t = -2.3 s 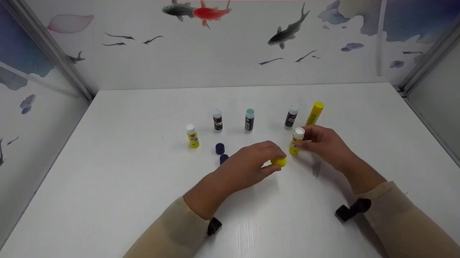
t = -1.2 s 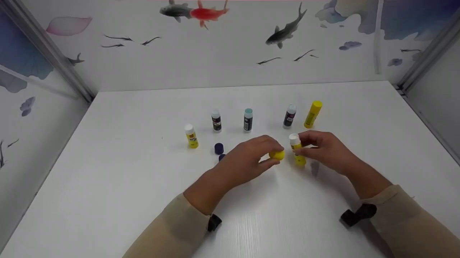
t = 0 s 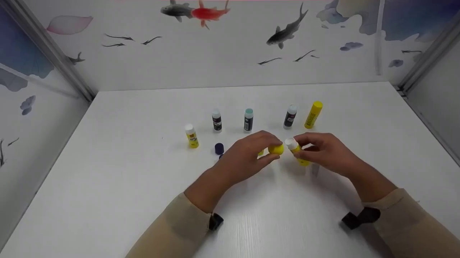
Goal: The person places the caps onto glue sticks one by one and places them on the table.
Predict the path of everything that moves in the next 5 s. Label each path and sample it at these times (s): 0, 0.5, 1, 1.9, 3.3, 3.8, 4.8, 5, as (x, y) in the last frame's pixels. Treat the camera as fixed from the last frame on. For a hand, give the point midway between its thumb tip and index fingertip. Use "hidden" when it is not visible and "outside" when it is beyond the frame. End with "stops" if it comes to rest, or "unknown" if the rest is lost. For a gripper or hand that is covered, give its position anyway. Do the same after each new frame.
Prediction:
yellow cap: (277, 149) (276, 147) (275, 146) (277, 150) (280, 155) (281, 156) (285, 157) (285, 156)
right hand: (293, 150) (294, 148) (291, 151) (288, 157) (292, 160) stops

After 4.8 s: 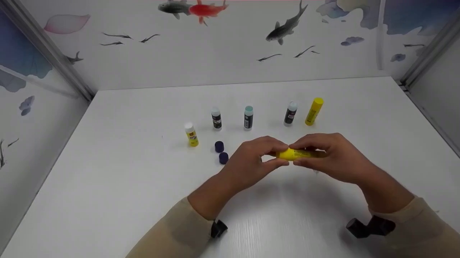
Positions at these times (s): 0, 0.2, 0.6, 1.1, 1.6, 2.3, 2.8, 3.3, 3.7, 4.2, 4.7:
yellow glue stick: (303, 155) (303, 155) (302, 155) (302, 156) (303, 154) (306, 154) (315, 146) (324, 132) (331, 124) (340, 114) (346, 108)
yellow cap: (285, 154) (285, 154) (285, 154) (285, 155) (286, 153) (288, 153) (295, 144) (310, 127) (325, 110) (342, 98) (351, 94)
left hand: (292, 157) (293, 157) (293, 157) (293, 158) (292, 157) (296, 155) (293, 146) (292, 140) (288, 138) (282, 138) (279, 142)
right hand: (295, 158) (295, 158) (294, 158) (294, 159) (295, 158) (297, 157) (307, 150) (319, 132) (328, 118) (340, 103) (346, 101)

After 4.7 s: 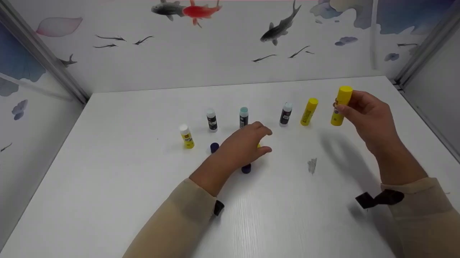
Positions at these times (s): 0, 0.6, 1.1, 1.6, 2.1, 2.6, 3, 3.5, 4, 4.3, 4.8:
yellow glue stick: (341, 108) (334, 110) (327, 112) (322, 113) stops
yellow cap: (345, 94) (340, 98) (334, 101) (328, 103) (325, 103) stops
yellow cap: (259, 146) (259, 146) (259, 146) (259, 146) (259, 146) (259, 146) (258, 150) (257, 149) (255, 150) (256, 151) (249, 153)
left hand: (274, 143) (272, 147) (271, 149) (268, 151) (265, 150) (263, 149) (261, 150) (260, 150) (259, 150) (260, 152) (255, 154)
right hand: (340, 101) (335, 105) (330, 106) (325, 107) (324, 108) (323, 108) (323, 109) (323, 109) (326, 108) (332, 105) (344, 104)

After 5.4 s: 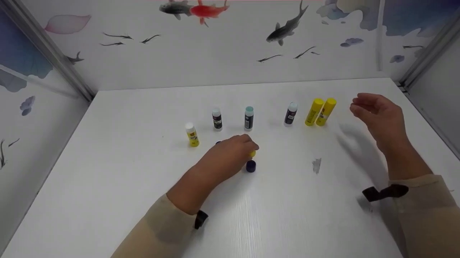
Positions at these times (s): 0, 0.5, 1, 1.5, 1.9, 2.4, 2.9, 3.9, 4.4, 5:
yellow cap: (252, 153) (249, 160) (246, 166) (239, 167) (236, 168) (231, 169) (225, 172) (223, 171) stops
left hand: (257, 156) (254, 162) (252, 170) (245, 171) (242, 171) (238, 173) (230, 175) stops
right hand: (354, 103) (342, 105) (313, 114) (285, 117) (261, 123) (239, 124) (220, 128) (199, 131) (195, 133) (194, 134)

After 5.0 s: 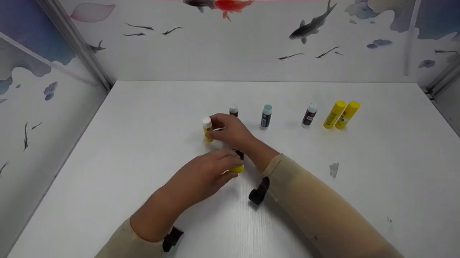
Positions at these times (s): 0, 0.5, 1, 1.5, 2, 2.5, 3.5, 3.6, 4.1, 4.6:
yellow glue stick: (208, 130) (208, 130) (210, 130) (224, 126) (251, 133) (276, 143) (301, 157) stops
yellow cap: (237, 168) (238, 167) (238, 166) (239, 166) (244, 165) (247, 162) (266, 155) (268, 154) (275, 153) (277, 155)
left hand: (242, 173) (243, 172) (243, 170) (245, 171) (250, 170) (253, 166) (274, 158) (275, 158) (281, 157) (283, 160)
right hand: (210, 129) (211, 129) (212, 129) (225, 126) (252, 134) (275, 142) (295, 156) (295, 157) (295, 160) (294, 162)

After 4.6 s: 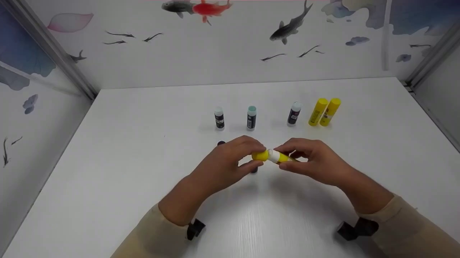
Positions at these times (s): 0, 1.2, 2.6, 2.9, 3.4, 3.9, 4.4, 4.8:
yellow glue stick: (284, 159) (284, 165) (286, 165) stops
yellow cap: (261, 156) (264, 163) (267, 165) (268, 165) stops
left hand: (267, 160) (271, 166) (272, 168) stops

